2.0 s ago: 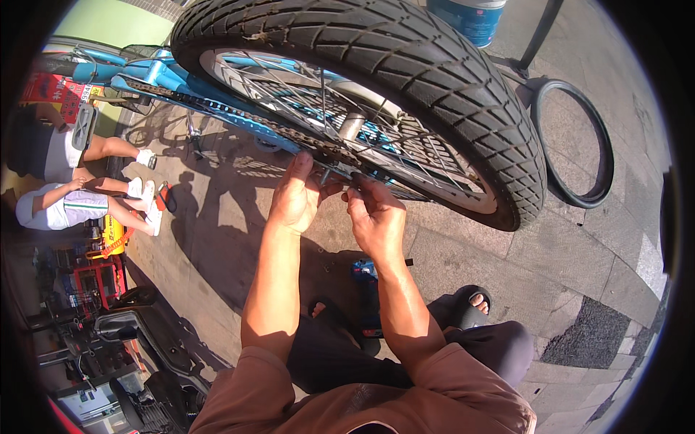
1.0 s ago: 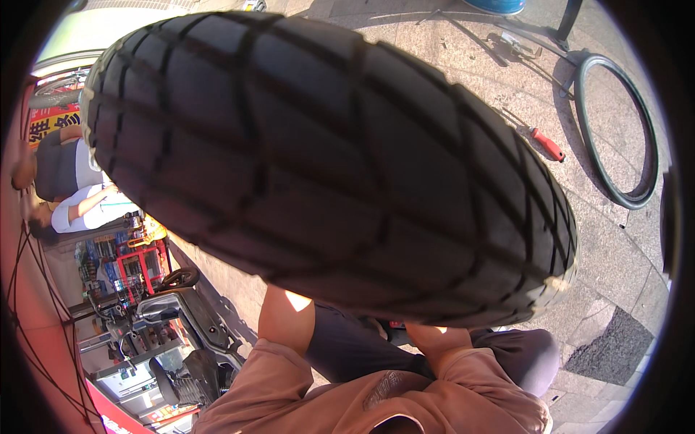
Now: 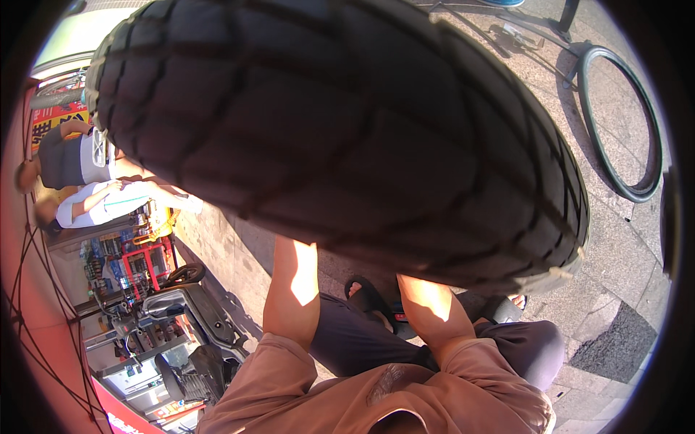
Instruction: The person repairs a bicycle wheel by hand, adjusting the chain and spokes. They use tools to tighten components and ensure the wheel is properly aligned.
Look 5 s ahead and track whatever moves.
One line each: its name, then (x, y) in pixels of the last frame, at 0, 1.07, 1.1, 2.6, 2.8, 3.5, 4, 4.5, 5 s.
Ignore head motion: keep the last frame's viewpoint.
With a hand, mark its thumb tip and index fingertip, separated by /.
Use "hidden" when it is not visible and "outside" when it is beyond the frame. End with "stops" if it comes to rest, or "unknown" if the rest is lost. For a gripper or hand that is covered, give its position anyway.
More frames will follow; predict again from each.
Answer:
small metal nut: hidden hidden hidden hidden hidden hidden (395, 218) (386, 163) (377, 162)
metal chain tensioner: hidden (348, 162) (348, 163) (380, 157) (374, 155) (376, 153) (365, 155) (373, 159) (367, 158)
left hand: (321, 170)/(325, 141) (335, 165)/(333, 134) (338, 167)/(336, 133) (358, 144)/(364, 132) (359, 143)/(364, 133) (361, 145)/(361, 132) (349, 146)/(350, 128) (344, 149)/(345, 128) unknown
right hand: (357, 195)/(358, 185) (350, 175)/(360, 161) (350, 174)/(361, 161) (379, 167)/(391, 155) (411, 196)/(415, 191) (371, 238)/(369, 234) (395, 226)/(400, 212) (384, 176)/(388, 158) (367, 170)/(373, 157)

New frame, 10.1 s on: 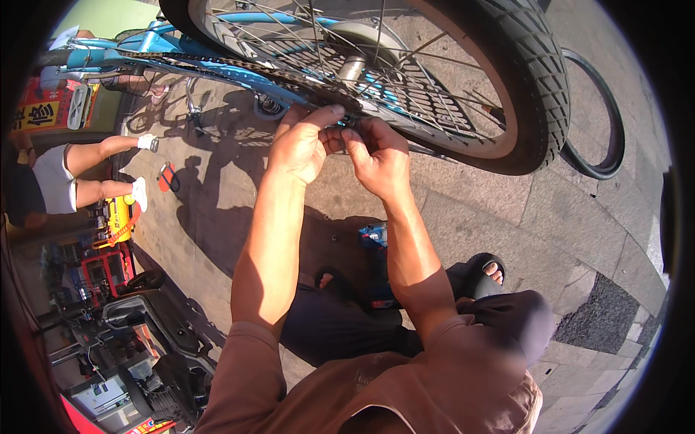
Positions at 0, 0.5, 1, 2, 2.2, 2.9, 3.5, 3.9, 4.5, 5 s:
small metal nut: (351, 123) (351, 125) (349, 121) (345, 120) (346, 123) (346, 123) (353, 124) (360, 122) (368, 117) (367, 118)
left hand: (333, 109)/(330, 95) (331, 110)/(328, 93) (332, 110)/(327, 93) (334, 108)/(330, 91) (334, 108)/(330, 91) (309, 104)/(312, 92) (252, 70)/(264, 75) (233, 65)/(251, 68) (251, 55)/(252, 67) (237, 54)/(192, 89)
right hand: (347, 133)/(352, 131) (349, 130)/(355, 126) (345, 131)/(354, 127) (342, 129)/(349, 123) (343, 130)/(350, 122) (344, 130)/(350, 123) (349, 130)/(354, 122) (356, 128)/(360, 125) (363, 123)/(370, 121) (361, 125)/(369, 117)

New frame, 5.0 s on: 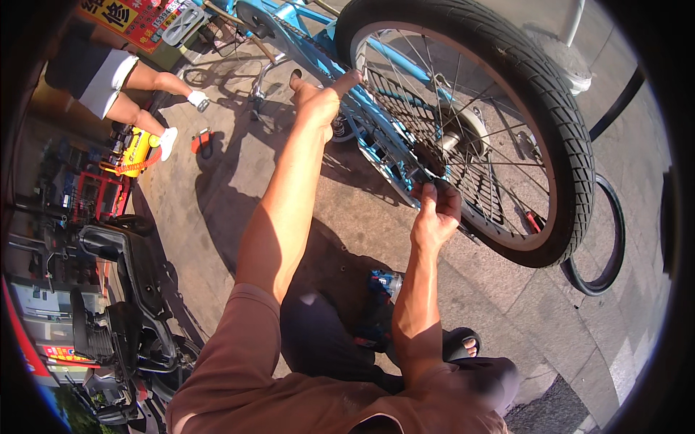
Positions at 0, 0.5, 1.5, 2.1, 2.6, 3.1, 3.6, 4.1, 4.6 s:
left hand: (359, 76)/(295, 79) (353, 75)/(317, 81) (350, 74)/(321, 79) (370, 110)/(366, 85) stops

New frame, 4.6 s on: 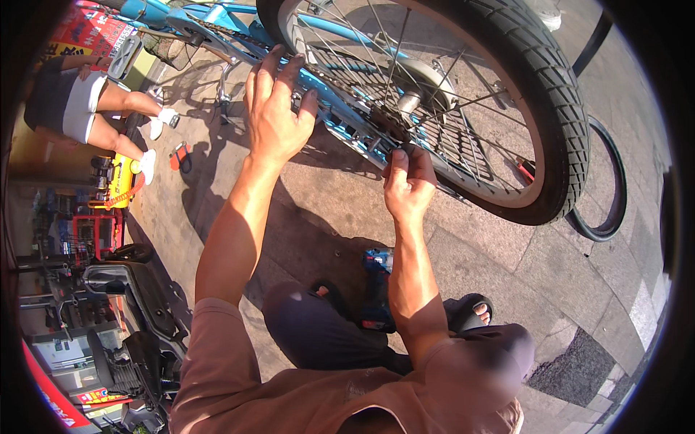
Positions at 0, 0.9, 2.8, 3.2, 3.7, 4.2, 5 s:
left hand: (312, 94)/(301, 57) (293, 97)/(299, 59) (300, 90)/(299, 55) (295, 90)/(299, 53) (293, 91)/(297, 53) (294, 91)/(298, 52) (290, 98)/(296, 58)

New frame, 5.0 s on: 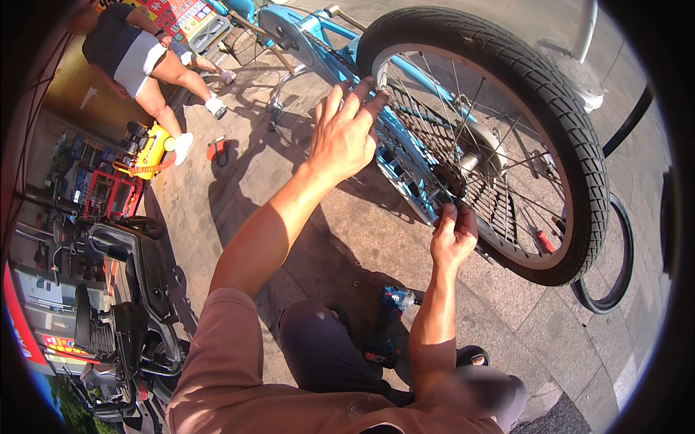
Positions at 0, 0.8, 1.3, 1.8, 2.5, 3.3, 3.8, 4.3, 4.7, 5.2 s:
left hand: (366, 129)/(383, 94) (366, 130)/(386, 96) (365, 126)/(388, 94) (368, 124)/(386, 94) (363, 122)/(383, 95) (360, 165)/(356, 130) (399, 236)/(396, 232) (409, 222)/(415, 233) (397, 224)/(396, 227) (407, 228)/(403, 233)
right hand: (449, 202)/(450, 201) (442, 206)/(446, 203) (445, 203)/(449, 201) (447, 202)/(451, 200) (446, 214)/(453, 204) (535, 340)/(534, 332) (556, 242)/(550, 239) (537, 262)/(534, 264) (536, 237)/(532, 238) (506, 212)/(501, 212)

